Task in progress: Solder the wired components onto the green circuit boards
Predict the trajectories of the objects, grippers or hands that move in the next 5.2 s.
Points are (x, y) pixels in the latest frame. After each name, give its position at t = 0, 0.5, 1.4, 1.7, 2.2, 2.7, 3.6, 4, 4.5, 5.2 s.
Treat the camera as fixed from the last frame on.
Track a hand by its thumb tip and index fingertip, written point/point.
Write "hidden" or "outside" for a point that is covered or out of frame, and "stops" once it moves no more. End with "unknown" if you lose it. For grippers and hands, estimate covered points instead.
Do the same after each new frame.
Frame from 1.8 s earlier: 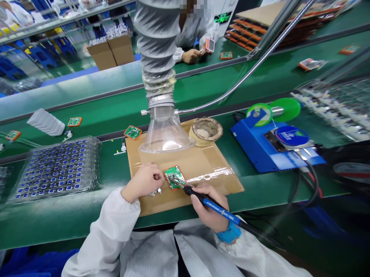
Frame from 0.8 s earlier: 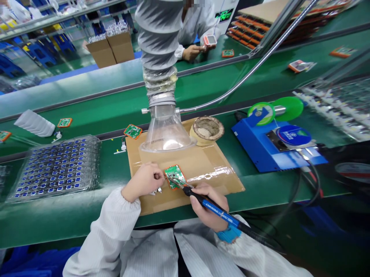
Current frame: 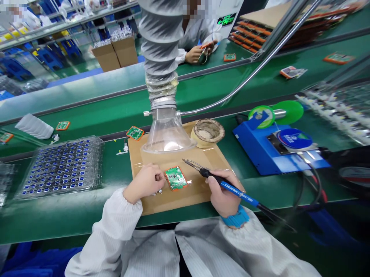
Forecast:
blue soldering iron: (227, 185) (223, 186) (216, 186) (209, 186) (182, 198) (186, 190) (191, 193) (191, 191) (193, 188) (203, 192)
green circuit board in orange frame: (176, 178) (143, 185) (74, 127) stops
green circuit board in orange frame: (135, 133) (135, 133) (128, 159) (153, 180) (167, 178) (166, 177) (165, 176) (168, 175) (169, 173) (170, 171)
small blue and black component: hidden hidden hidden hidden hidden hidden (167, 187) (168, 187) (161, 175) (161, 173)
left hand: (163, 181)/(161, 185) (138, 165)/(133, 169) (124, 156)/(119, 161) (151, 172)/(145, 174) (106, 169)/(110, 169) (85, 148)/(87, 147) (173, 193)/(169, 193) (171, 191)/(170, 196) (159, 176)/(158, 182) (159, 174)/(158, 180)
right hand: (210, 175)/(210, 175) (208, 178)/(208, 177) (202, 179)/(203, 178) (195, 179)/(196, 177) (170, 194)/(167, 180) (175, 188)/(176, 174) (171, 188)/(175, 176) (171, 186)/(174, 177) (177, 182)/(179, 174) (185, 185)/(184, 182)

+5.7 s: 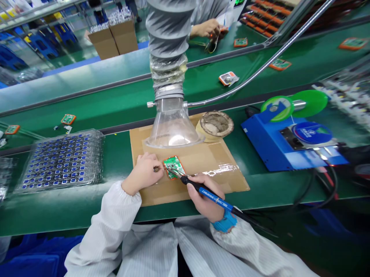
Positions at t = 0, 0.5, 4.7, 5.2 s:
blue soldering iron: (208, 194) (207, 194) (223, 146) (223, 146)
green circuit board in orange frame: (174, 167) (174, 167) (105, 116) (105, 116)
left hand: (161, 169)/(160, 175) (161, 169)/(160, 175) (98, 191)/(100, 193) (96, 192)/(98, 192)

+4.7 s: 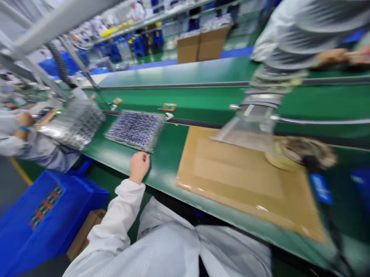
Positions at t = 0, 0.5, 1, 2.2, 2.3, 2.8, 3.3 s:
left hand: (148, 156)/(148, 158) (148, 155)/(148, 157) (149, 155)/(149, 157) (143, 157)/(145, 157) (138, 157)/(140, 158) (112, 175)/(113, 176) (106, 168)/(107, 174)

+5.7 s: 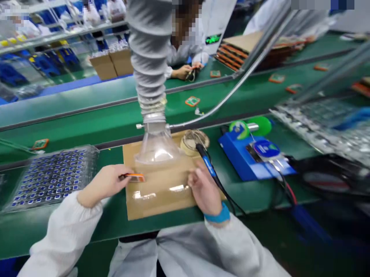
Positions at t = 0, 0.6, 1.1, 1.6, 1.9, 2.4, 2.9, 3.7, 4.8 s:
blue soldering iron: (207, 162) (227, 188) (177, 186) (174, 190) (175, 188) (176, 184) (178, 187) (177, 184) (193, 193)
green circuit board in orange frame: (135, 177) (160, 185) (151, 188) (153, 190) (162, 186) (168, 188) (168, 199) (174, 179) (164, 173)
small blue and black component: hidden hidden hidden hidden (73, 152) (145, 181) (158, 189) (161, 186) (156, 178)
left hand: (129, 174)/(133, 174) (147, 181)/(154, 177) (142, 189)/(148, 184) (79, 158)/(80, 157) (75, 155)/(75, 157) (141, 181)/(140, 185) (161, 191)/(159, 194) (161, 189)/(163, 192) (153, 178)/(153, 184)
right hand: (196, 170)/(192, 167) (220, 179)/(218, 172) (168, 185)/(167, 174) (166, 191)/(164, 179) (168, 187)/(165, 177) (170, 183)/(166, 174) (163, 190)/(163, 177) (164, 186)/(165, 177) (180, 188)/(179, 187)

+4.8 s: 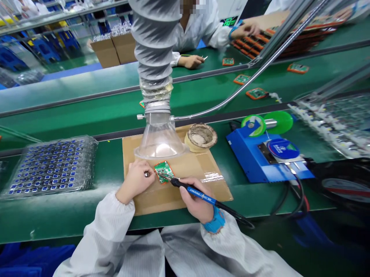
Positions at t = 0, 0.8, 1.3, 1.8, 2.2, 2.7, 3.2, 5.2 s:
blue soldering iron: (195, 192) (196, 194) (195, 195) (241, 175) (228, 186) (225, 184) (229, 187) (197, 185)
green circuit board in orange frame: (164, 172) (164, 172) (164, 172) (163, 172) (161, 175) (130, 112) hidden (83, 107)
green circuit board in orange frame: (142, 103) (142, 103) (142, 103) (142, 103) (142, 103) (142, 103) (118, 116) (166, 178)
left hand: (152, 174)/(152, 180) (152, 174)/(152, 179) (152, 174)/(152, 179) (152, 173)/(151, 180) (148, 177)/(148, 181) (119, 115)/(117, 117) (111, 127)/(106, 128) unknown
right hand: (181, 186)/(180, 184) (180, 186)/(180, 186) (180, 187)/(180, 187) (225, 165)/(226, 160) (211, 175)/(213, 168) (210, 177)/(211, 171) (211, 178)/(212, 171) (182, 180)/(181, 170)

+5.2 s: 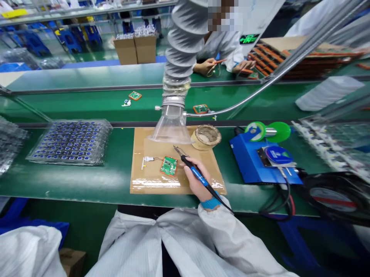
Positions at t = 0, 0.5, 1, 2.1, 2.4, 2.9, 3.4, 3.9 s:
blue soldering iron: (197, 172) (194, 171) (184, 177) (180, 176) (185, 172) (185, 173) (196, 174) (199, 179)
green circuit board in orange frame: (169, 165) (169, 165) (167, 167) (169, 162) (171, 160) (172, 159) (171, 162) (171, 162)
small blue and black component: hidden hidden hidden (111, 141) (165, 168) (166, 167) (163, 160) (164, 160)
right hand: (184, 167)/(184, 159) (184, 167)/(185, 160) (174, 174)/(175, 164) (171, 172)/(169, 164) (170, 169)/(172, 159) (169, 166)/(172, 160) (183, 165)/(184, 160) (185, 172)/(185, 170)

